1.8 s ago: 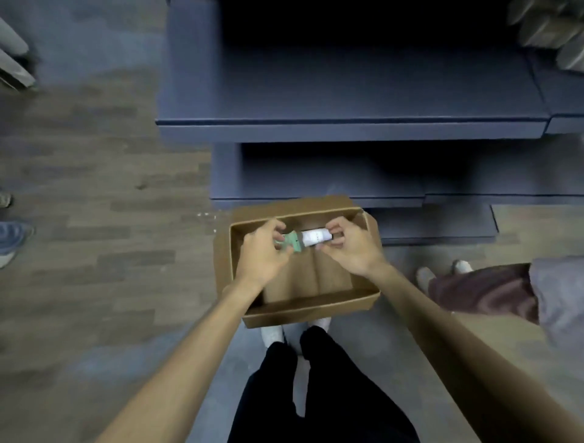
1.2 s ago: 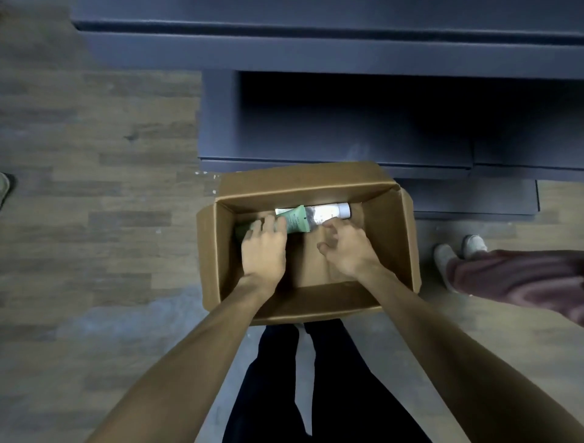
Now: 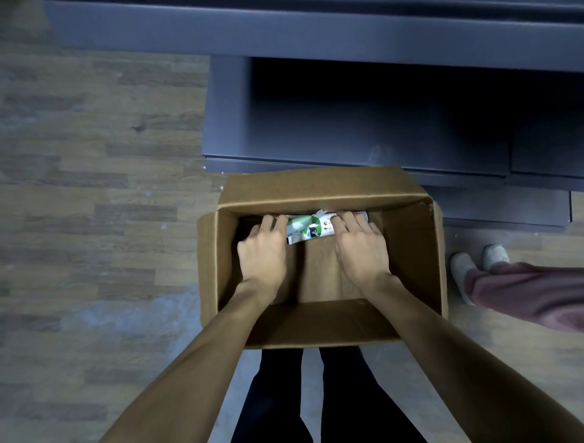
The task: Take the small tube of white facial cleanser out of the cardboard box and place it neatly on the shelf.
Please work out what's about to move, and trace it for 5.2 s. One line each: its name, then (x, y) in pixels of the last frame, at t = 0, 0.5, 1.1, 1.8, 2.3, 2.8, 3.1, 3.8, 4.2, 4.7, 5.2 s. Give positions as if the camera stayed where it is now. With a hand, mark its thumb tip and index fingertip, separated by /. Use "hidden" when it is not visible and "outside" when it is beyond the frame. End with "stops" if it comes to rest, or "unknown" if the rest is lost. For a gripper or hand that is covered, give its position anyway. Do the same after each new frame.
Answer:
light green facial cleanser tube: (294, 227) (307, 228) hidden hidden hidden hidden hidden hidden hidden hidden hidden
left hand: (277, 257)/(279, 232) (304, 253)/(297, 228) unknown
right hand: (347, 247)/(340, 229) (328, 250)/(334, 222) unknown

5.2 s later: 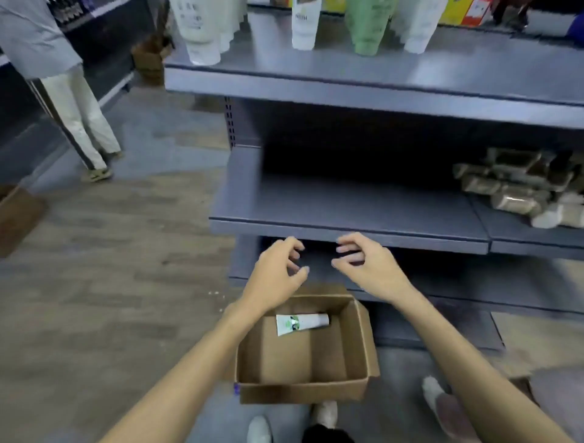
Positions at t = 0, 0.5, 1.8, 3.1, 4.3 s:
small white facial cleanser tube: (302, 322) (302, 322) (315, 280) (472, 2) outside
left hand: (307, 269)/(303, 252) (285, 343)/(284, 334) (297, 285)/(298, 276) (445, 38)/(454, 12) (446, 27)/(455, 1)
right hand: (332, 263)/(335, 245) (311, 330)/(307, 313) (318, 291)/(317, 278) (468, 26)/(483, 0) (447, 4)/outside

